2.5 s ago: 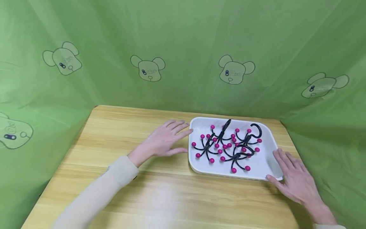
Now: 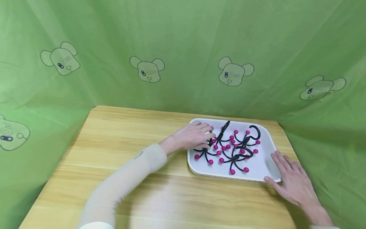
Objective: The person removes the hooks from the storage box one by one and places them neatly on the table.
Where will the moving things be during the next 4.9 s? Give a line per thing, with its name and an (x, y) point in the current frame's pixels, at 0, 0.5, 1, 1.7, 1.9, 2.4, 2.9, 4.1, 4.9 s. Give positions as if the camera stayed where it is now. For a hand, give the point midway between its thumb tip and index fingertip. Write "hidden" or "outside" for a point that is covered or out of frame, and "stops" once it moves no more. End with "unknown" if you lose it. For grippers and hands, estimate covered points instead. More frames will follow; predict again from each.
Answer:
black hook with pink ball tips: (206, 149) (206, 149) (206, 148) (206, 145) (206, 142) (201, 135) (193, 132) (172, 127) (170, 129)
left hand: (221, 142) (221, 140) (222, 139) (219, 134) (219, 131) (214, 123) (205, 118) (181, 115) (180, 117)

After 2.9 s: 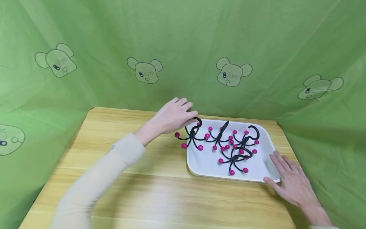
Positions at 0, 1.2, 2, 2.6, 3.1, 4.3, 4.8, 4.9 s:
black hook with pink ball tips: (192, 134) (170, 129) (169, 130) stops
left hand: (203, 118) (179, 116) (178, 118) (179, 119) (178, 120) (212, 123) (229, 125) (230, 126)

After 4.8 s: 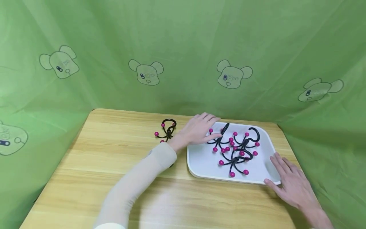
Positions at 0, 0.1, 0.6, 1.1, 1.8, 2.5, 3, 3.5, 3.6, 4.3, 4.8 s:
black hook with pink ball tips: (220, 138) (220, 138) (220, 138) (220, 138) (220, 138) (219, 138) (219, 138) (218, 137) (218, 137) (214, 134) (211, 135)

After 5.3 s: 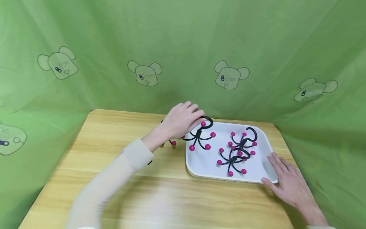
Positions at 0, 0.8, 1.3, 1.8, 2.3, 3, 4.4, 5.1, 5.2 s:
black hook with pink ball tips: (198, 134) (177, 134) (160, 134) (152, 133) (143, 133) (135, 134) stops
left hand: (212, 119) (188, 117) (171, 119) (160, 119) (153, 120) (145, 121) stops

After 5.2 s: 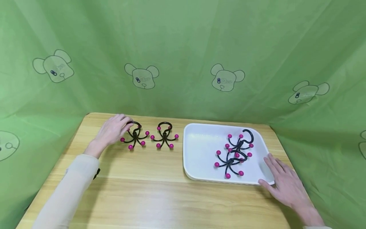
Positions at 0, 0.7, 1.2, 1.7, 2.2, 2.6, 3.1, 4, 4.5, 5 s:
left hand: (143, 123) (141, 119) (148, 118) (162, 120) (179, 126) (193, 132) (211, 141) (237, 150) (246, 152) (249, 153)

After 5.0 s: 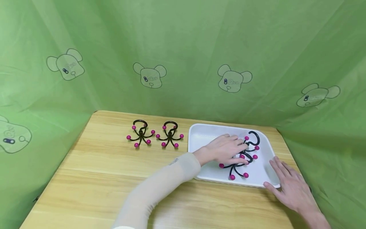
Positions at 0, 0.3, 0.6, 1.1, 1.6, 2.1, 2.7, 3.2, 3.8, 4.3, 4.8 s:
black hook with pink ball tips: (236, 164) (236, 164) (236, 164) (236, 164) (235, 164) (235, 164) (235, 164) (234, 162) (231, 159) (225, 159) (211, 158)
left hand: (255, 155) (254, 155) (255, 155) (255, 155) (254, 155) (255, 155) (254, 154) (254, 151) (251, 147) (243, 148) (226, 146)

